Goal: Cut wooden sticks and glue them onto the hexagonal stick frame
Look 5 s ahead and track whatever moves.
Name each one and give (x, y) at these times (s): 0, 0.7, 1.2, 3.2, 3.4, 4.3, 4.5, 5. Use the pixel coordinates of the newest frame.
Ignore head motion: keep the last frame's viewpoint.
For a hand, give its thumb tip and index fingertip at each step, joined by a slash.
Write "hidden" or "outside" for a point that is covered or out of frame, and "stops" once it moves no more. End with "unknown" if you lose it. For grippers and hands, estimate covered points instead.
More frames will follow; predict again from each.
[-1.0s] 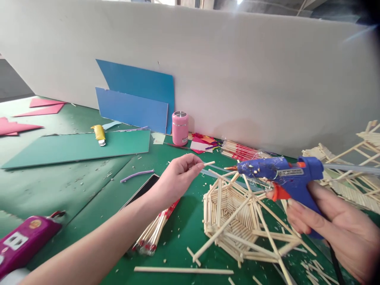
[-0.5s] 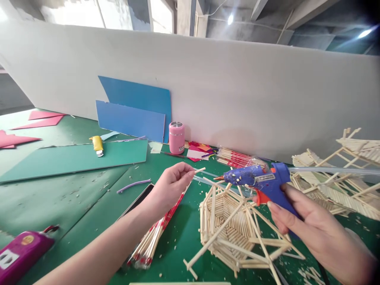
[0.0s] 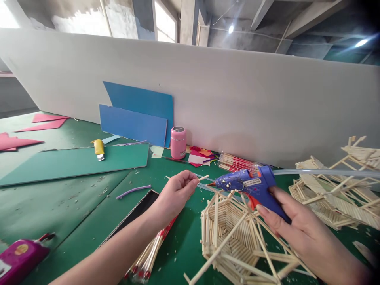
blue hot glue gun: (254, 185) (258, 188) (264, 190) outside stops
short wooden stick: (202, 179) (203, 179) (204, 179) (213, 183) (213, 184) (212, 187) stops
left hand: (202, 178)/(200, 187) (202, 179)/(200, 187) (204, 179)/(201, 187) (208, 179)/(210, 186) stops
right hand: (262, 209)/(252, 186) (266, 211)/(256, 189) (270, 211)/(260, 188) unknown

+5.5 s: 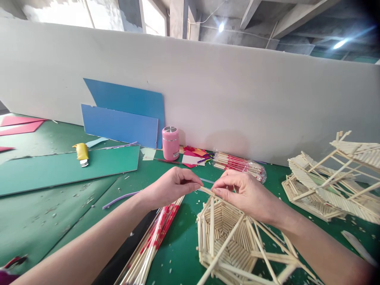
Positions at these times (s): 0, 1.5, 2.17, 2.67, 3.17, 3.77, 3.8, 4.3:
left hand: (201, 186)/(205, 191) (203, 194)/(206, 188) (201, 185)/(201, 195) (173, 204)/(176, 201) outside outside outside outside
right hand: (217, 190)/(212, 196) (218, 189)/(210, 192) (217, 192)/(208, 196) (283, 187)/(273, 175) outside outside outside outside

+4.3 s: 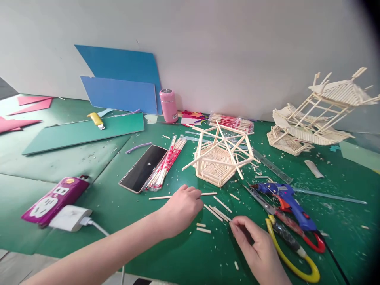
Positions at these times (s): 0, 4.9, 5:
blue hot glue gun: (284, 197) (252, 114) (252, 114)
left hand: (199, 206)/(195, 214) (189, 106)/(189, 111) (189, 106)/(189, 111)
right hand: (234, 227)/(231, 232) (257, 126)/(254, 120) (256, 128)/(254, 118)

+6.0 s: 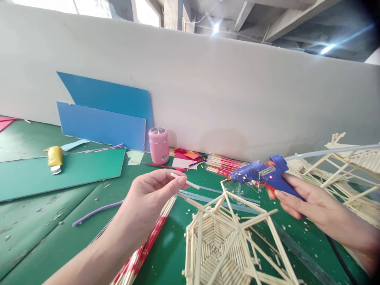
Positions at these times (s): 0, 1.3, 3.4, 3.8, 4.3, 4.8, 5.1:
blue hot glue gun: (268, 175) (277, 183) (326, 281) stops
short wooden stick: (185, 180) (188, 182) (220, 181) (223, 175) (228, 174) (224, 181) (223, 182)
left hand: (187, 177)/(188, 183) (188, 177)/(190, 185) (221, 174)/(223, 178) (222, 167)/(229, 170) (221, 160)/(223, 155) (221, 196)/(223, 209) (216, 198)/(219, 209)
right hand: (277, 193)/(266, 181) (290, 208)/(280, 178) (294, 206)/(287, 202) (220, 172)/(225, 177) (222, 168)/(222, 170) (219, 169)/(224, 176) (218, 170)/(224, 178)

